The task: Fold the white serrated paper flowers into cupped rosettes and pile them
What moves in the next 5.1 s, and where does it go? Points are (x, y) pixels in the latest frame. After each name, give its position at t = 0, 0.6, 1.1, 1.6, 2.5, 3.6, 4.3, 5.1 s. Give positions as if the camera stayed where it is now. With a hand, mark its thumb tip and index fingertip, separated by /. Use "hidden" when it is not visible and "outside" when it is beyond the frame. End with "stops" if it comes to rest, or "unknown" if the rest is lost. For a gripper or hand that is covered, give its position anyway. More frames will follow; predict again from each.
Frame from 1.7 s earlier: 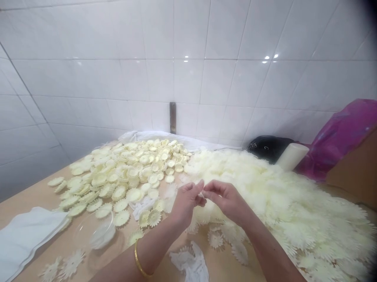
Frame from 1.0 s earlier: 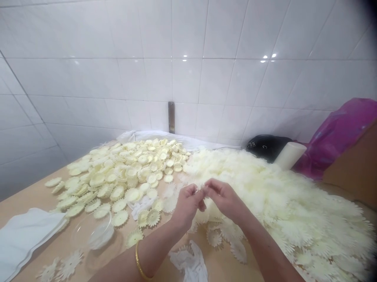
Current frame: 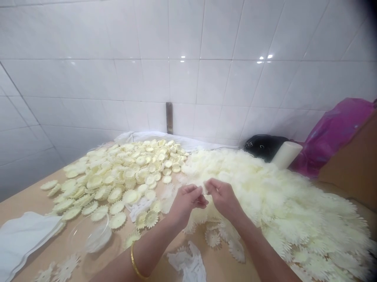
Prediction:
thin white serrated paper flower stack: (202, 190) (200, 191) (202, 190) (200, 190) (203, 195) (208, 194) (243, 173) hidden
single white serrated paper flower: hidden hidden (206, 191) (233, 180) (226, 177) hidden hidden hidden
left hand: (204, 187)/(204, 196) (206, 189)/(209, 197) (205, 188)/(204, 197) (203, 187)/(200, 194) (207, 192)/(203, 198) (206, 189)/(197, 198) (205, 189)/(199, 198) (162, 253)/(170, 258)
right hand: (207, 182)/(208, 194) (209, 190)/(206, 197) (214, 193)/(209, 196) (235, 176)/(237, 184) (229, 174)/(237, 187) (209, 188)/(210, 194) (243, 174)/(241, 175) unknown

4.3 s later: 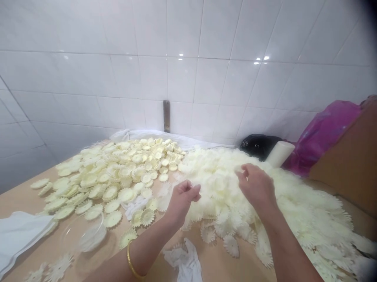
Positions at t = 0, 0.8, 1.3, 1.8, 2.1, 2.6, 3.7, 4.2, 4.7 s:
cream serrated paper flower stack: (147, 217) (145, 223) (144, 226) (194, 260) (231, 269) outside outside outside (216, 216)
left hand: (202, 187)/(196, 195) (158, 249)/(166, 254) (144, 226)/(149, 227) (196, 252)/(188, 249) (220, 272)/(219, 249) outside (223, 281)/outside outside (223, 215)/(216, 209)

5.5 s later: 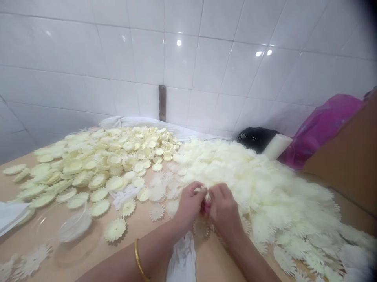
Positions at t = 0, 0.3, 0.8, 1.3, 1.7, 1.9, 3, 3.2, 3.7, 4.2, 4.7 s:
cream serrated paper flower stack: (207, 194) (209, 188) (207, 187) (216, 197) (212, 192) (212, 191) (203, 191) (204, 191) (210, 192) (205, 193) (207, 195)
left hand: (210, 188)/(207, 190) (210, 181)/(209, 186) (209, 183)/(208, 177) (217, 188)/(213, 195) (213, 185)/(210, 196) (220, 194)/(213, 199) (202, 180)/(197, 197) (205, 182)/(203, 200) (210, 186)/(210, 208) (210, 195)/(210, 203) (209, 190)/(205, 206)
right hand: (213, 196)/(209, 199) (218, 195)/(210, 190) (217, 192)/(217, 190) (223, 189)/(224, 203) (220, 188)/(220, 203) (219, 189)/(218, 203) (213, 195)/(204, 188) (208, 196)/(202, 195) (213, 197)/(212, 201) (211, 196)/(208, 197) (211, 198)/(207, 206)

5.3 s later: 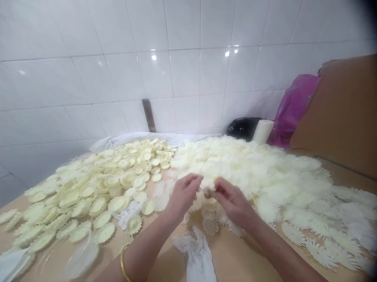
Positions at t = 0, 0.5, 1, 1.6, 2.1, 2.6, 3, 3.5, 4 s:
left hand: (201, 179)/(205, 181) (207, 188)/(205, 189) (215, 186)/(210, 193) (211, 181)/(210, 177) (206, 184)/(202, 191) (211, 180)/(206, 180) (213, 187)/(207, 187) (211, 177)/(211, 184) (212, 183)/(205, 189)
right hand: (211, 191)/(212, 196) (211, 192)/(209, 191) (218, 187)/(216, 192) (217, 181)/(219, 187) (215, 193)/(211, 200) (215, 182)/(219, 189) (215, 187)/(219, 191) (216, 191)/(209, 189) (223, 182)/(219, 180)

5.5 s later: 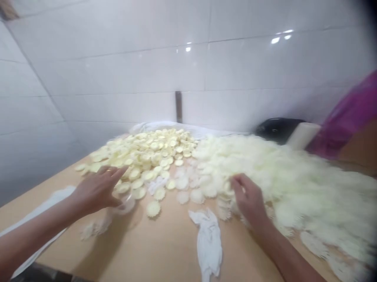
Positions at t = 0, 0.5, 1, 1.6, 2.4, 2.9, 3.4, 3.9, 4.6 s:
cream serrated paper flower stack: (229, 186) (232, 185) (231, 183) (221, 182) (221, 183) (224, 183) (219, 180) (220, 178) (214, 178)
single white serrated paper flower: hidden hidden hidden hidden hidden hidden hidden (226, 181) (243, 176)
left hand: (119, 190)/(127, 167) (121, 190)/(134, 172) (230, 184)/(223, 171) (228, 182)/(229, 181) (223, 179)/(214, 187) (225, 176)/(219, 182) (221, 176)/(216, 178) (225, 180)/(221, 180) (217, 174)/(215, 171)
right hand: (233, 179)/(233, 186) (235, 177)/(236, 186) (235, 176)/(234, 184) (228, 178)/(225, 183) (225, 180)/(223, 183) (228, 180)/(228, 184) (238, 176)/(235, 178) (227, 180)/(225, 187) (244, 170)/(244, 181)

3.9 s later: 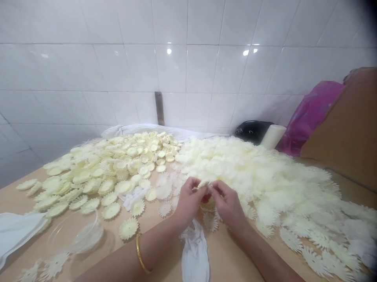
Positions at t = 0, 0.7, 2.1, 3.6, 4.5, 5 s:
cream serrated paper flower stack: (204, 185) (197, 185) (202, 191) (200, 191) (208, 194) (201, 189)
single white serrated paper flower: (210, 187) (225, 181) hidden hidden hidden hidden
single white serrated paper flower: hidden hidden (212, 191) (212, 191) (238, 172) hidden
left hand: (209, 187)/(204, 186) (200, 180)/(199, 178) (214, 190)/(212, 194) (211, 199)/(206, 202) (210, 184)/(214, 190) (209, 187)/(208, 194)
right hand: (210, 187)/(208, 194) (226, 175)/(227, 186) (214, 183)/(219, 195) (216, 193)/(208, 183) (240, 167)/(247, 180) (239, 172)/(240, 169)

